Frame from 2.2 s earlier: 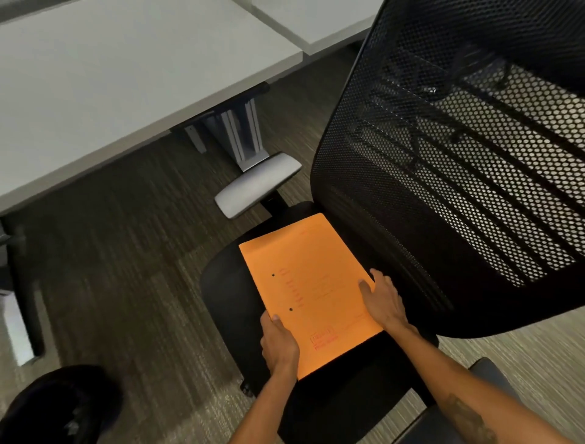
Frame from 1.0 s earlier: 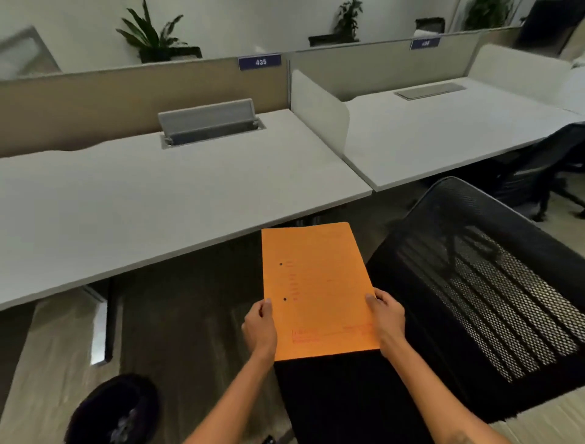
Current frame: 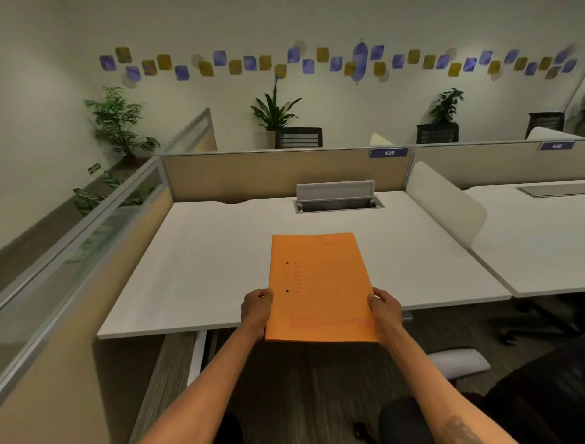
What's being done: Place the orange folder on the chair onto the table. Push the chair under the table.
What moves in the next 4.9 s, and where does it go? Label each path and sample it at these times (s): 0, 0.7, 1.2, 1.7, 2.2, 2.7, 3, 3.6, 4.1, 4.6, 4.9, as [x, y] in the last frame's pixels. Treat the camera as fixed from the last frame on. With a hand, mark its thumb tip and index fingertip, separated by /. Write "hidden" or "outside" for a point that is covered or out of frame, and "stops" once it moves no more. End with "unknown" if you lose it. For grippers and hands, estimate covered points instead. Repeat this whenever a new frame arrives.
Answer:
orange folder: [319, 287] [278, 253] [277, 232] [275, 231] [275, 231] [273, 229] [274, 228] [273, 216] stops
left hand: [267, 293]/[274, 302] [223, 252]/[229, 259] [234, 224]/[237, 228] [242, 215]/[244, 219] [245, 216]/[245, 219] [245, 216]/[244, 218] [246, 216]/[244, 218] [247, 219]/[246, 217] [237, 237]/[234, 226] [225, 263]/[221, 242] [231, 276]/[227, 253]
right hand: [370, 296]/[367, 289] [316, 258]/[310, 251] [308, 228]/[306, 223] [301, 220]/[300, 218] [298, 218]/[296, 218] [296, 216]/[295, 216] [299, 216]/[299, 217] [294, 221]/[294, 220] [283, 232]/[287, 225] [277, 257]/[282, 240] [286, 269]/[291, 249]

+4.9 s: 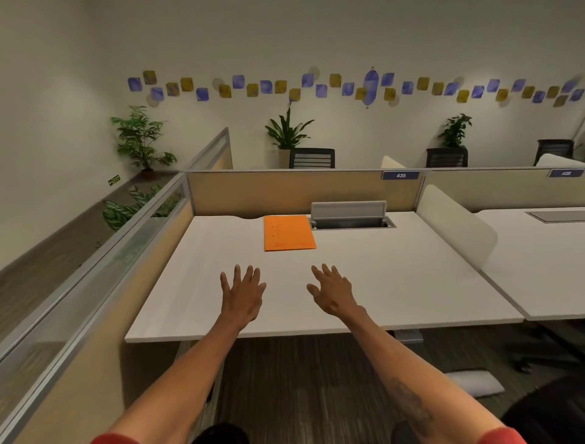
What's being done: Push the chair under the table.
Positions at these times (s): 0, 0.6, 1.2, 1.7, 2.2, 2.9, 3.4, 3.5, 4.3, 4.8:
black mesh-back office chair: [521, 417] [521, 417] [521, 417] [521, 417] [521, 417] [521, 417] [521, 417] [521, 417] outside outside
left hand: [259, 288]/[256, 266] [314, 347]/[301, 318] [423, 426]/[389, 382] outside outside outside outside outside outside outside
right hand: [311, 284]/[315, 265] [375, 342]/[373, 311] [477, 411]/[465, 364] outside outside outside outside outside outside outside

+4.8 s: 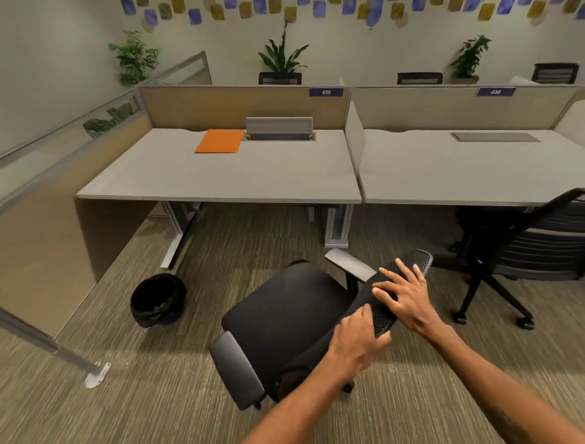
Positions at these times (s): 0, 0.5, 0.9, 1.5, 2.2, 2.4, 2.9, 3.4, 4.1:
black mesh-back office chair: [315, 334] [294, 336] [284, 327] [257, 312] [237, 283] [232, 274] [226, 255] [221, 245] [220, 234]
left hand: [387, 331]/[369, 313] [323, 339]/[307, 324] [283, 322]/[268, 301] [228, 290]/[220, 277] [198, 250]/[197, 241] [190, 237]/[192, 231] [179, 211]/[180, 210] [175, 198]/[179, 198] [179, 183]/[182, 182]
right hand: [377, 289]/[372, 287] [350, 320]/[346, 295] [310, 310]/[315, 289] [256, 289]/[271, 273] [222, 249]/[247, 248] [211, 236]/[239, 239] [196, 213]/[223, 217] [192, 200]/[219, 205] [195, 184]/[218, 190]

